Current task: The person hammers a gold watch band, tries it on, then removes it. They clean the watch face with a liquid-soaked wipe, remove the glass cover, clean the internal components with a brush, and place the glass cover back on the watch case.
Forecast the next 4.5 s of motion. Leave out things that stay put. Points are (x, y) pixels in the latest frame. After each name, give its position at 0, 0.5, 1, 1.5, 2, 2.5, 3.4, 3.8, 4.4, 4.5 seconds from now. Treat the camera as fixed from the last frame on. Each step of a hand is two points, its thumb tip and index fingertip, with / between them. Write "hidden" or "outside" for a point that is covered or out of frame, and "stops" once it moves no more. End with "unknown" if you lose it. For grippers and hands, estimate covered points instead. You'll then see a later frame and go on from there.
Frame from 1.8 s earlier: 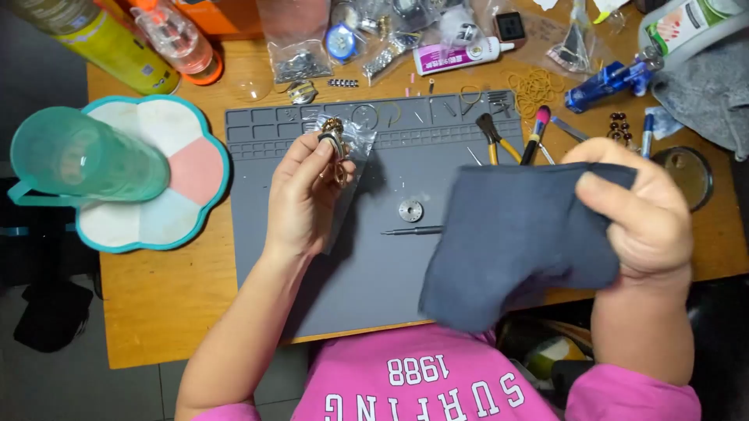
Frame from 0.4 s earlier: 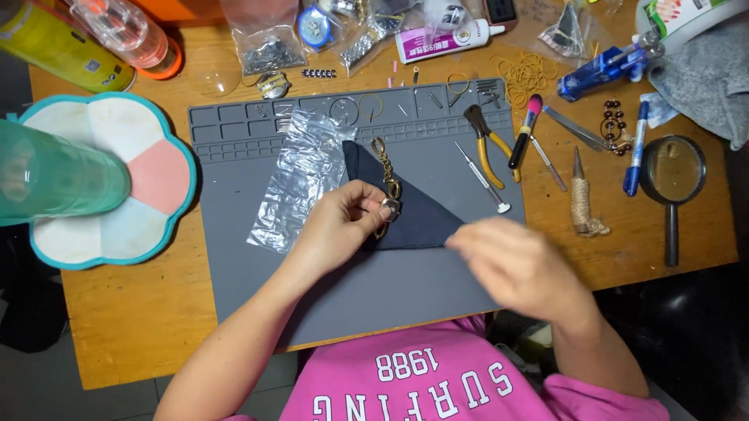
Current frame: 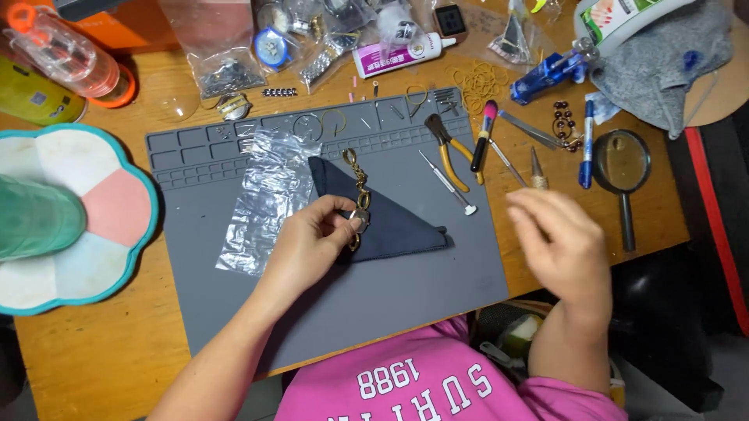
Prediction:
twine-wrapped hammering tool: (537, 178) (543, 197) (321, 195) (317, 201) (326, 193) (364, 188) (341, 200) (334, 202) (331, 215) (321, 223)
left hand: (357, 227)/(354, 213) (346, 228)/(358, 212) (344, 226)/(351, 211) (341, 227)/(350, 211) (347, 227)/(350, 211) (357, 230)/(364, 217) (356, 243)/(353, 225) stops
right hand: (512, 210)/(505, 201) (549, 190)/(554, 186) (367, 207)/(370, 185) (372, 211)/(376, 193) (372, 204)/(376, 186) (387, 202)/(392, 184) (373, 214)/(379, 197) (369, 215)/(374, 201) (364, 224)/(371, 208) (361, 232)/(367, 214)

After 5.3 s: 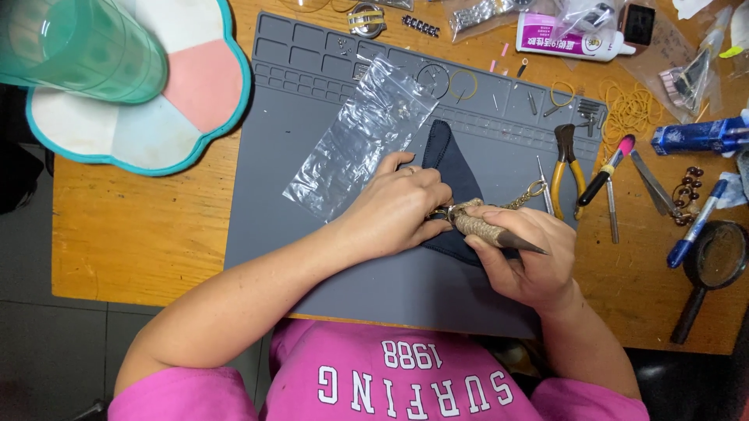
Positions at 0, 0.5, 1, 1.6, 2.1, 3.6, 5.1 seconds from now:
gold chain-band watch: (452, 214) (463, 218) (461, 217) (468, 218) (461, 218) stops
twine-wrapped hammering tool: (488, 232) (506, 198) (497, 206) (522, 185) (486, 198) (515, 207) (501, 245)
left hand: (443, 226)/(440, 209) (448, 225)/(442, 210) (448, 223)/(447, 209) (460, 238)/(457, 200) (456, 230)/(453, 208) (451, 226)/(451, 207) (446, 223)/(443, 211)
right hand: (460, 233)/(479, 216) (487, 201)/(506, 184) (478, 207)/(496, 199) (514, 188)/(530, 170) (485, 201)/(500, 205) (510, 207)/(528, 193) (489, 247)/(502, 232)

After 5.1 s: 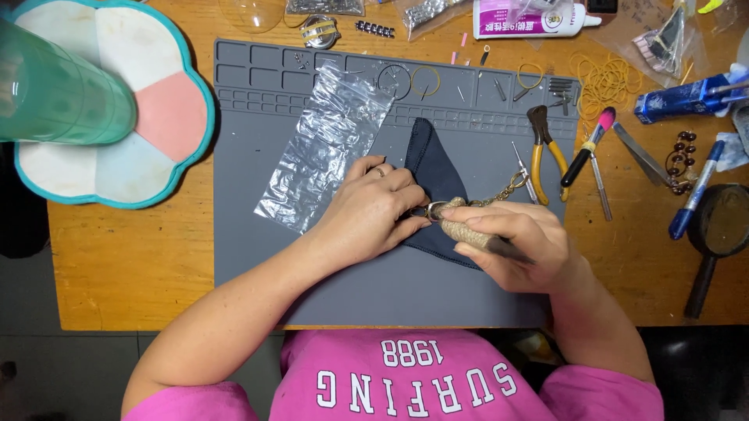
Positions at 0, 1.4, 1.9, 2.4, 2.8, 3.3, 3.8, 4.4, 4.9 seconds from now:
gold chain-band watch: (435, 210) (445, 210) (439, 205) (498, 171) (418, 222) (413, 252) (426, 238) (429, 236) (417, 215)
twine-wrapped hammering tool: (476, 237) (644, 212) (642, 227) stops
left hand: (422, 221)/(417, 209) (428, 219)/(427, 206) (427, 208)/(426, 203) (436, 172)/(435, 159) (492, 166)/(496, 163) (544, 174)/(536, 167) (558, 167)/(548, 165) (564, 179)/(560, 177) (564, 178)/(565, 170)
right hand: (454, 242)/(463, 226) (636, 210)/(668, 193) (454, 209)/(443, 198) (506, 191)/(493, 167) (433, 239)/(432, 235) (431, 287)/(423, 266) (447, 285)/(456, 262) (445, 264)/(454, 263) (436, 286)/(436, 255)

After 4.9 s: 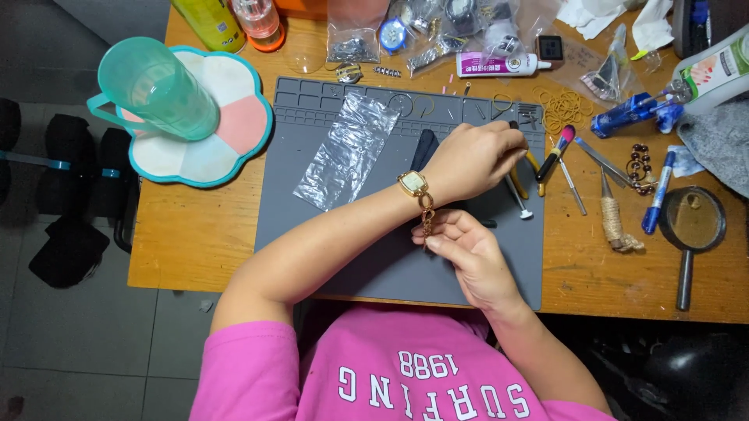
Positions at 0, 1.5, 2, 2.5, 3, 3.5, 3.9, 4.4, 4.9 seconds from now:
gold chain-band watch: (413, 184) (412, 345) (413, 336) (414, 315) (422, 250) (422, 213) (415, 198) (416, 198) (408, 184)
left hand: (521, 151)/(523, 150) (532, 379)/(517, 379) (520, 378)/(507, 372) (520, 357)/(509, 352) (518, 282)/(512, 287) (517, 252)/(510, 253) (527, 253)/(529, 251) (529, 248)/(534, 251) (561, 170)/(600, 179)
right hand: (430, 241)/(430, 218) (413, 299)/(400, 291) (424, 300)/(400, 295) (431, 281)/(404, 279) (437, 238)/(406, 226) (433, 236)/(409, 215) (415, 209)/(418, 222) (419, 210)/(406, 223) (430, 188)/(415, 211)

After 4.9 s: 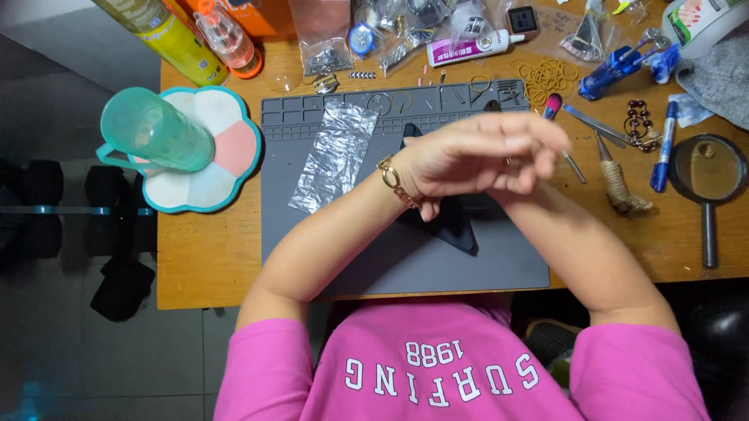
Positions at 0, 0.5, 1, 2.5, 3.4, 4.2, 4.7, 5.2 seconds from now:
gold chain-band watch: (392, 178) (385, 165) (389, 164) (384, 256) (419, 196) (423, 192) (446, 161) (445, 132)
left hand: (525, 139)/(569, 141) (415, 44)/(429, 31) (414, 41)/(425, 30) (500, 294)/(496, 295) (504, 237)/(499, 238) (449, 210)/(455, 201) (459, 157)/(469, 176) (427, 181)/(435, 179)
right hand: (412, 179)/(404, 203) (403, 189)/(389, 171) (409, 180)/(406, 193) (408, 205)/(388, 232) (427, 205)/(406, 192) (424, 201)/(401, 183) (437, 168)/(439, 159) (439, 134)/(439, 131)

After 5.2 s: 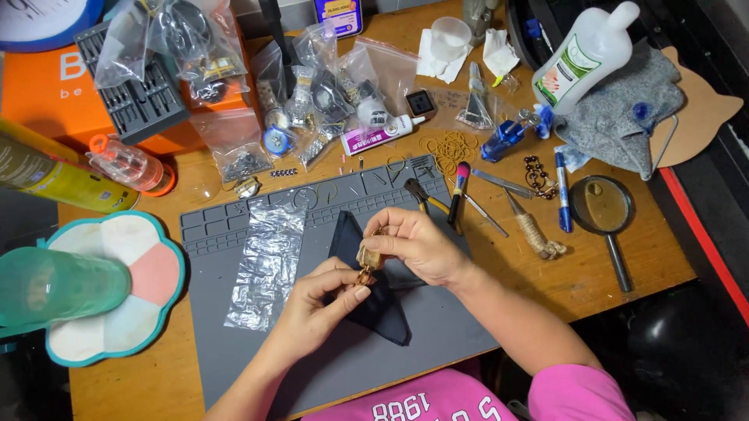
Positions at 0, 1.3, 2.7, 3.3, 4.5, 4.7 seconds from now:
gold chain-band watch: (369, 260) (339, 258) hidden (452, 100) stops
dark navy cloth: (372, 298) (372, 298) (366, 275) (306, 243) (261, 226) (286, 235)
black square smartwatch body: (419, 103) (419, 103) (415, 98) (386, 226) (351, 285) (353, 292)
left hand: (365, 291)/(373, 284) (327, 270)/(321, 232) (384, 323)/(379, 274) (268, 247)/(268, 241) (225, 235)/(217, 225) (264, 251)/(245, 256)
right hand: (367, 243)/(367, 239) (355, 264)/(354, 276) (404, 106)/(425, 87) (378, 246)/(391, 208) (340, 296)/(354, 272) (340, 305)/(357, 269)

